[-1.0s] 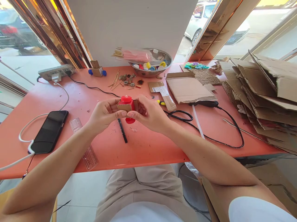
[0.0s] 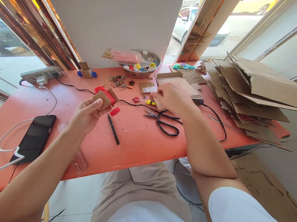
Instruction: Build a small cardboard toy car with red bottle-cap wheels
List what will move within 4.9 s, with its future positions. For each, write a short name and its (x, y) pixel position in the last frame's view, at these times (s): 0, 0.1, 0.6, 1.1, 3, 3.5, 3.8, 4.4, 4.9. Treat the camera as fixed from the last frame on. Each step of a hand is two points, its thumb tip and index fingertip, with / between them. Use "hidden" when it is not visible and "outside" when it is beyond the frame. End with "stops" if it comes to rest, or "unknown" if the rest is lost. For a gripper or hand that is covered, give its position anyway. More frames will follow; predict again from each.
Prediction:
cardboard toy car chassis with red bottle-cap wheels: (108, 99) (105, 98) (102, 95) (102, 95) (106, 97) (109, 100) (110, 100) (110, 101) (102, 102)
folded cardboard car body piece: (102, 101) (99, 99) (95, 96) (95, 97) (101, 99) (104, 102) (104, 102) (104, 103) (96, 104)
black-handled scissors: (161, 120) (161, 120) (158, 119) (161, 121) (127, 116) (129, 121) (127, 121) (126, 120) (138, 106)
left hand: (105, 99)/(105, 99) (102, 96)/(102, 97) (99, 91)/(98, 95) (97, 94)/(98, 97) (103, 94)/(107, 100) (107, 98)/(108, 106) (107, 98)/(107, 108) (106, 98)/(109, 108) (95, 98)/(100, 110)
right hand: (144, 95)/(158, 102) (153, 104)/(166, 105) (157, 119)/(157, 118) (175, 122)/(168, 126) (117, 124)/(128, 124) (120, 126)/(127, 126) (121, 125)/(125, 127) (119, 124)/(124, 125) (134, 112)/(138, 115)

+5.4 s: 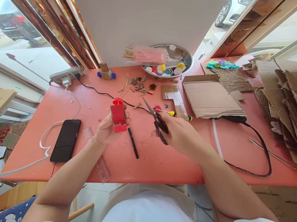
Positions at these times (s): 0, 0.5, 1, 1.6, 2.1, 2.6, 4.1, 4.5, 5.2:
cardboard toy car chassis with red bottle-cap wheels: (119, 115) (112, 116) (120, 117) (121, 116) (131, 114) stops
folded cardboard car body piece: (118, 119) (117, 117) (114, 116) (120, 115) (130, 113) stops
black-handled scissors: (158, 122) (157, 123) (164, 126) (160, 131) (173, 135) stops
flat cardboard scrap with white label: (175, 99) (175, 99) (169, 100) stops
left hand: (119, 118)/(124, 100) (114, 122)/(121, 100) (115, 115)/(121, 111) (121, 120)/(120, 110) (131, 118)/(132, 111) (129, 119)/(134, 111) (125, 118)/(133, 109) (127, 116)/(132, 109) (127, 116)/(133, 109)
right hand: (155, 128)/(155, 127) (156, 126)/(161, 123) (166, 131)/(170, 127) (157, 129)/(157, 126) (137, 116)/(128, 111) (136, 116)/(129, 112) (133, 116)/(129, 113) (137, 116)/(129, 112) (136, 113)/(128, 113)

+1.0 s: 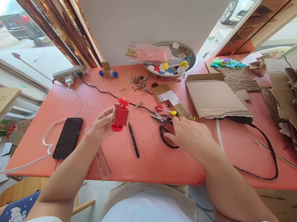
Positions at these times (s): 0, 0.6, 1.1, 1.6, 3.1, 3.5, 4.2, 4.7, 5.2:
cardboard toy car chassis with red bottle-cap wheels: (121, 115) (122, 115) (132, 114) stops
folded cardboard car body piece: (115, 115) (121, 113) (131, 112) (133, 113) (132, 112) stops
black-handled scissors: (165, 125) (161, 131) (174, 135) stops
left hand: (115, 114)/(122, 110) (122, 119)/(121, 109) (132, 117)/(134, 110) (130, 118)/(136, 110) (126, 117)/(134, 108) (128, 115)/(134, 108) (128, 115)/(134, 108) (128, 115)/(134, 108) (131, 113)/(135, 108)
right hand: (168, 131)/(172, 127) (158, 128)/(159, 126) (138, 115)/(130, 110) (138, 115)/(130, 111) (134, 115)/(130, 112) (139, 115)/(130, 111) (138, 112)/(130, 112) (135, 115)/(131, 112) (132, 114)/(130, 113)

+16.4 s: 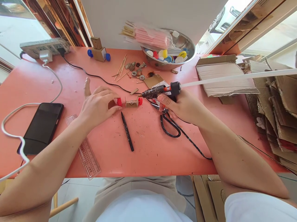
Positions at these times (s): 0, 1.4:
right hand: (150, 95)/(161, 108) (144, 97)/(153, 98)

